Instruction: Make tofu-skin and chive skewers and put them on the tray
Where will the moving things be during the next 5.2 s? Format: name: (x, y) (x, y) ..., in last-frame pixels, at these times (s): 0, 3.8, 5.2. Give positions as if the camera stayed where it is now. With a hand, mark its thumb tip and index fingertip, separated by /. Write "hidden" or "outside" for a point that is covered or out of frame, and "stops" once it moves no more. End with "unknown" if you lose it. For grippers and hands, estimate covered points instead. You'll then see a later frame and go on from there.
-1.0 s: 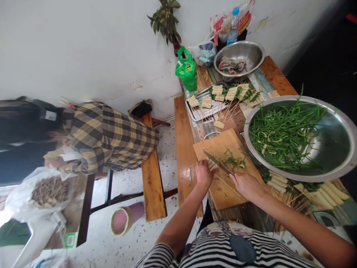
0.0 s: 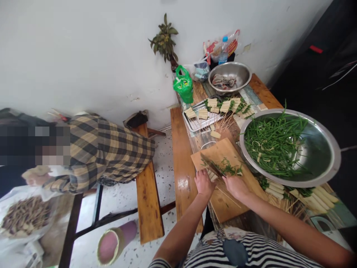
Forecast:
cleaver: (212, 166) (291, 189) (243, 195)
bunch of tofu-skin and chive skewers: (210, 175) (199, 114) (199, 114)
bunch of tofu-skin and chive skewers: hidden (220, 136) (232, 193)
left hand: (214, 181)/(207, 170) (208, 149)/(208, 152) (235, 200)/(232, 190)
right hand: (224, 176)/(228, 182) (300, 212)/(289, 217) (267, 215)/(271, 219)

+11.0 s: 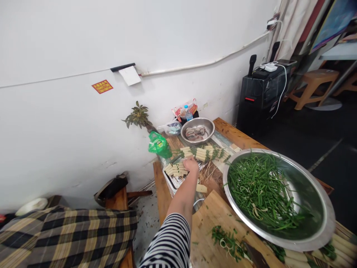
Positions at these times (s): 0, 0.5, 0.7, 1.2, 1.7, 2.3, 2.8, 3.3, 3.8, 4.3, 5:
cleaver: hidden hidden hidden outside outside outside outside (236, 251) (248, 264) outside outside
bunch of tofu-skin and chive skewers: (187, 153) (179, 146) (177, 145) (202, 239) outside outside outside outside outside outside outside
pile of chive trimmings: (228, 241) (228, 241) (228, 241) (228, 241) (228, 241) (228, 241) (228, 241) (231, 254) stops
left hand: (197, 160)/(193, 158) (188, 151)/(186, 152) (181, 151)/(185, 153) (198, 263)/(200, 264) outside outside outside outside outside outside outside

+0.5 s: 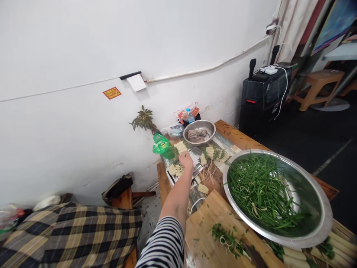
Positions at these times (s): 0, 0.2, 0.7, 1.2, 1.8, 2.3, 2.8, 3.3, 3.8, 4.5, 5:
cleaver: hidden hidden outside outside outside outside (235, 247) (246, 260) outside outside outside
bunch of tofu-skin and chive skewers: (181, 147) (179, 146) (202, 234) outside outside outside outside outside outside outside outside
pile of chive trimmings: (227, 239) (227, 239) (227, 239) (227, 239) (227, 239) (227, 239) (229, 251) stops
left hand: (189, 152)/(188, 153) (183, 152)/(186, 153) (197, 258)/(200, 259) outside outside outside outside outside outside outside outside/(222, 267)

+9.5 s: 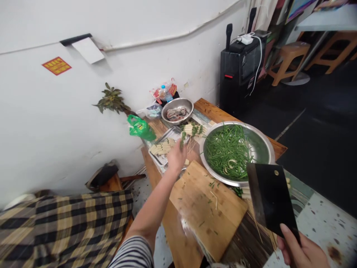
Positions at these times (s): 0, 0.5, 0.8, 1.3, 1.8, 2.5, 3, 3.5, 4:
cleaver: (271, 197) (226, 200) (221, 209) (218, 207) (217, 204) (223, 193) (213, 200) (203, 208) (204, 208)
bunch of tofu-skin and chive skewers: (183, 138) (209, 209) (209, 213) (210, 211) (210, 209) (207, 213) (203, 212) (199, 211) (199, 211)
left hand: (183, 148)/(181, 142) (201, 220)/(208, 213) (205, 224)/(204, 209) (213, 221)/(209, 209) (214, 219)/(209, 209) (194, 214)/(197, 205) unknown
right hand: (278, 224)/(280, 247) (246, 219)/(252, 227) (242, 219)/(248, 220) (238, 214)/(245, 216) (229, 208)/(238, 211) (241, 209)/(248, 215) (230, 216)/(237, 222) (222, 218)/(229, 220) (222, 216)/(228, 219)

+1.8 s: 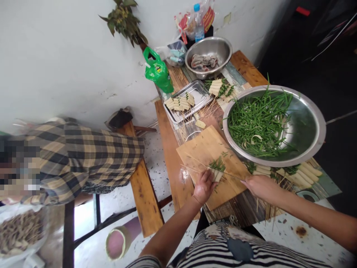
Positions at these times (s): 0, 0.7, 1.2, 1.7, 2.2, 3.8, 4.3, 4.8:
cleaver: (226, 173) (236, 165) (223, 168) (211, 172) (212, 172) (238, 176) (239, 179) (240, 182)
bunch of tofu-skin and chive skewers: (216, 174) (211, 176) (207, 174) (204, 172) (204, 172) (181, 121) (189, 107) (196, 95)
left hand: (217, 183)/(215, 174) (200, 173)/(204, 167) unknown
right hand: (239, 179)/(246, 185) (252, 185)/(256, 191) (238, 186)/(242, 193) (229, 185)/(234, 188) (229, 183)/(233, 187) (252, 200)/(247, 202) unknown

